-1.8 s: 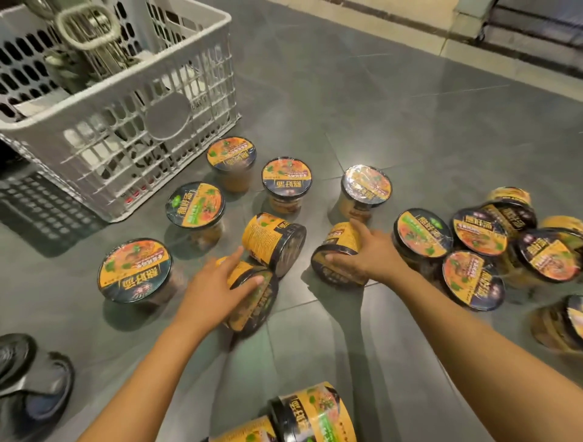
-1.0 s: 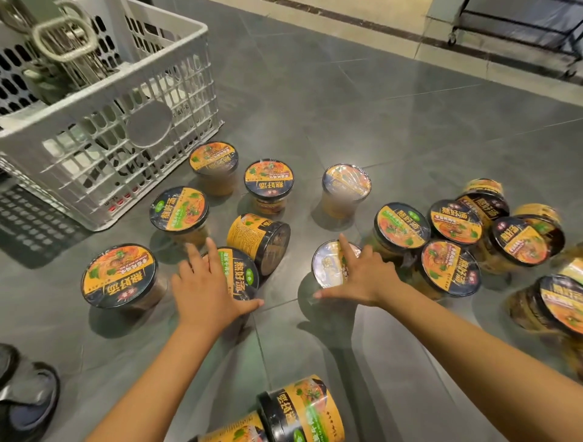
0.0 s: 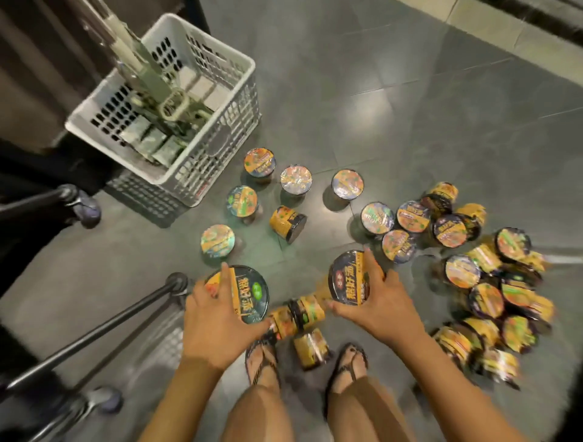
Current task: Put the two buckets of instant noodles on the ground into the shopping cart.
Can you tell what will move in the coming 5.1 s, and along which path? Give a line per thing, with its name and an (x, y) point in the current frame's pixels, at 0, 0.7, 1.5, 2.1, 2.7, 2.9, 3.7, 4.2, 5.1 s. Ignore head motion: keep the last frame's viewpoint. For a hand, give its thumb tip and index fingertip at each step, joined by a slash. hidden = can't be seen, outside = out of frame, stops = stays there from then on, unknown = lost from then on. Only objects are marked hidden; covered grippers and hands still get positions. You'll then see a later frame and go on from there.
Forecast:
instant noodle cup with green label: (239, 293) outside hidden hidden hidden hidden outside stops
instant noodle cup with red label: (352, 278) outside hidden hidden hidden outside outside stops
left hand: (273, 317)/(221, 263) outside unknown
right hand: (327, 303)/(368, 246) outside unknown

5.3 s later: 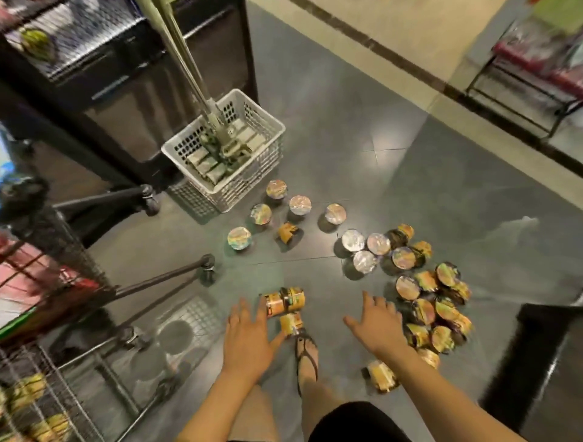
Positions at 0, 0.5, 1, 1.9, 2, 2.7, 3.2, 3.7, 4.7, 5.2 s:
instant noodle cup with red label: (240, 239) (240, 239) (240, 239) (237, 231) (236, 224) (227, 207) (194, 315) outside outside outside
instant noodle cup with green label: (261, 215) (261, 215) (261, 215) (263, 205) (263, 200) (263, 171) (209, 246) outside outside outside
left hand: (287, 325)/(260, 292) (238, 256)/(211, 234) (248, 241)/(224, 232) (253, 235)/(225, 220) (253, 229)/(222, 213) (255, 206)/(197, 191) (226, 293)/(152, 318) outside outside outside
right hand: (344, 313)/(366, 289) (277, 254)/(303, 233) (262, 226)/(275, 205) (253, 212)/(269, 192) (252, 208)/(267, 186) (261, 187)/(255, 146) (217, 277)/(184, 224) outside/(32, 441) outside outside

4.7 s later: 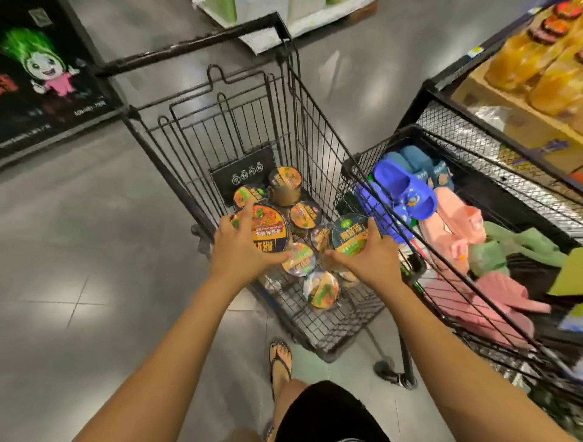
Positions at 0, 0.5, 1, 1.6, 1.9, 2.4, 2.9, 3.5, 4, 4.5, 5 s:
instant noodle cup with red label: (264, 229) (273, 217) (279, 225) stops
instant noodle cup with green label: (351, 236) (326, 206) (308, 206) stops
left hand: (294, 251)/(248, 196) (291, 229)/(269, 193) (292, 235)/(279, 200) (292, 228)/(278, 213) (292, 230)/(283, 206) (339, 297)/(350, 265) outside outside outside outside outside
right hand: (327, 248)/(375, 218) (304, 208)/(343, 189) (291, 210)/(320, 189) (290, 201)/(317, 198) (304, 201)/(335, 196) (364, 324)/(394, 346) outside outside outside outside outside

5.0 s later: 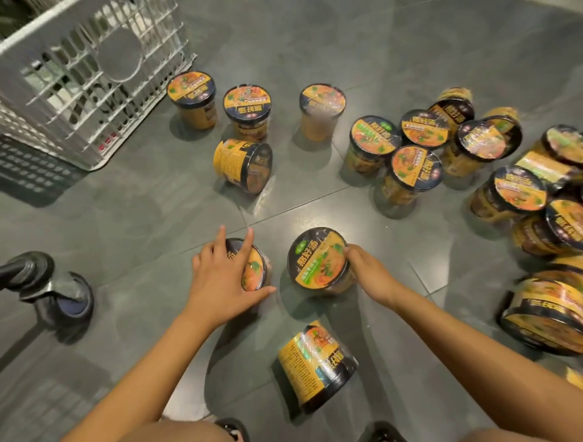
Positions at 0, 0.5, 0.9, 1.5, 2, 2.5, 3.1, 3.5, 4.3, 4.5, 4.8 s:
instant noodle cup with red label: (244, 267) (254, 263) (234, 238) hidden hidden hidden hidden hidden hidden hidden hidden
instant noodle cup with green label: (321, 260) (333, 260) (357, 253) hidden hidden hidden hidden hidden hidden hidden hidden
left hand: (274, 286)/(249, 228) (284, 288)/(253, 235) (272, 263)/(228, 203) unknown
right hand: (344, 250)/(335, 257) (313, 291)/(342, 224) (338, 283)/(365, 235) unknown

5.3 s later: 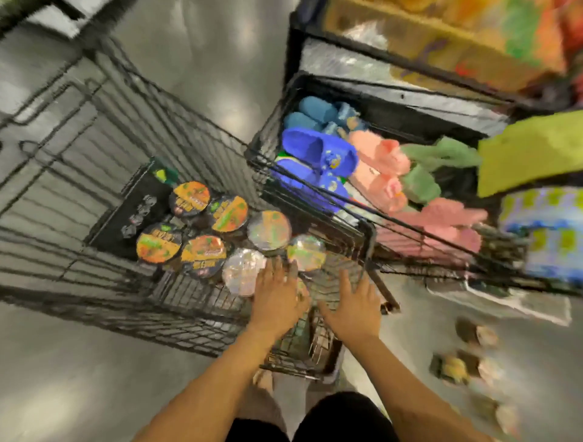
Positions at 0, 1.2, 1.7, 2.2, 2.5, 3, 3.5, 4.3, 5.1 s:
left hand: (311, 293)/(295, 256) outside outside outside outside outside outside outside outside
right hand: (319, 294)/(346, 268) outside outside outside outside outside outside outside outside

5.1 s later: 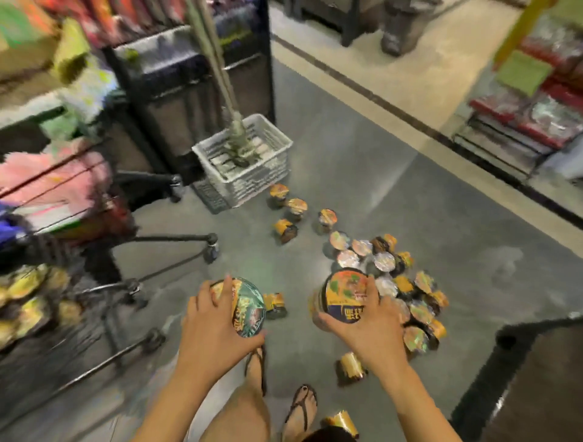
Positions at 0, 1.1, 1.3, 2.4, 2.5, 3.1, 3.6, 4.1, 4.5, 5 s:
instant noodle cup with red label: (239, 307) outside outside outside outside outside outside outside hidden hidden
instant noodle cup with red label: (344, 296) outside outside outside outside outside outside outside hidden hidden
left hand: (266, 333)/(225, 274) outside outside (14, 285)/outside (7, 282)/outside outside outside (145, 337)/(148, 319) (269, 359)/(260, 337) (308, 340)/(303, 314)
right hand: (319, 311)/(369, 272) outside outside (2, 281)/outside (7, 279)/outside outside (29, 271)/(55, 240) (208, 327)/(242, 310) (318, 400)/(345, 395) (342, 374)/(366, 371)

